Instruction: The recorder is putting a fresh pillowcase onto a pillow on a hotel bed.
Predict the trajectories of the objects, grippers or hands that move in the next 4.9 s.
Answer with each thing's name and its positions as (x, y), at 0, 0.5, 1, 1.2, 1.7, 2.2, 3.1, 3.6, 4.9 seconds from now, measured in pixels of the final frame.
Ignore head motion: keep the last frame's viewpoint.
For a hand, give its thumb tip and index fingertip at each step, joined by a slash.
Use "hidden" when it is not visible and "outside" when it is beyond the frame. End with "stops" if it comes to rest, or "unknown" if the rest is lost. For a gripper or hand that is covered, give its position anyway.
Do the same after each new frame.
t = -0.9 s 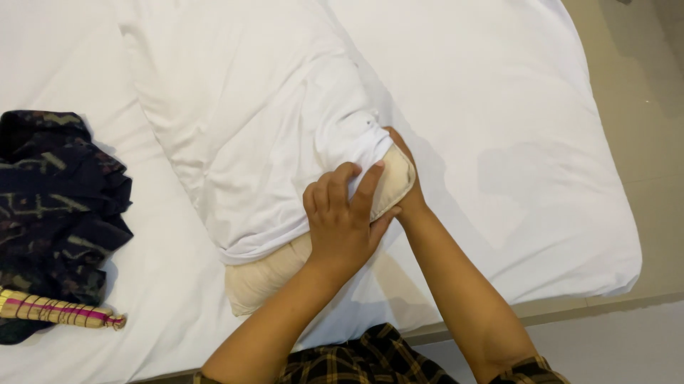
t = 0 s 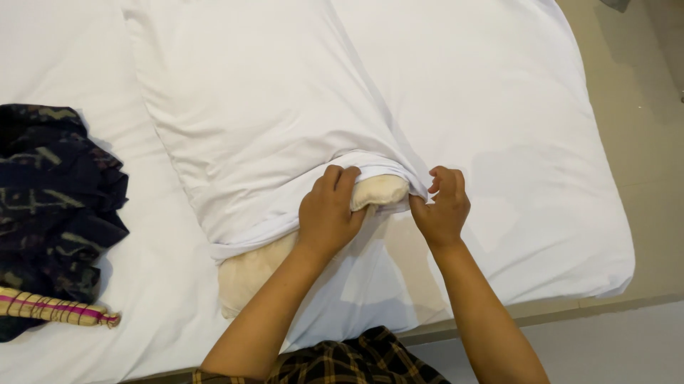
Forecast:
white pillowcase: (273, 123) (283, 133) (295, 152) (298, 152) (298, 156) (195, 140) (240, 151) (277, 165) (289, 147)
beige pillow: (267, 267) (292, 271) (295, 273) (337, 264) (328, 283) (222, 244) (282, 264) hidden hidden
left hand: (364, 205)/(357, 173) (400, 229)/(390, 195) (402, 244)/(402, 219) (325, 223)/(330, 213) (234, 270)/(231, 259) (177, 251)/(180, 248) (168, 304)/(164, 292) (180, 321)/(176, 321) (306, 251)/(282, 246)
right hand: (419, 188)/(432, 173) (434, 206)/(429, 215) (401, 256)/(413, 251) (379, 260)/(392, 251) (273, 307)/(250, 279) (247, 244)/(223, 221) (230, 284)/(207, 256) (413, 269)/(404, 261) (325, 202)/(336, 184)

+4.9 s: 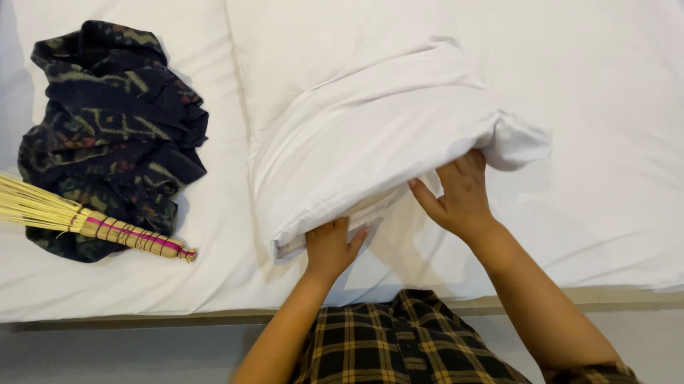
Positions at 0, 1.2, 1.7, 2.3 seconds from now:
white pillowcase: (369, 117) (360, 141) (361, 127) (345, 118)
left hand: (374, 226)/(346, 219) (276, 275)/(301, 258) (254, 257)/(291, 234) (261, 264)/(277, 258)
right hand: (410, 179)/(422, 161) (473, 257)/(458, 246) (522, 233)/(494, 212) (485, 218)/(460, 207)

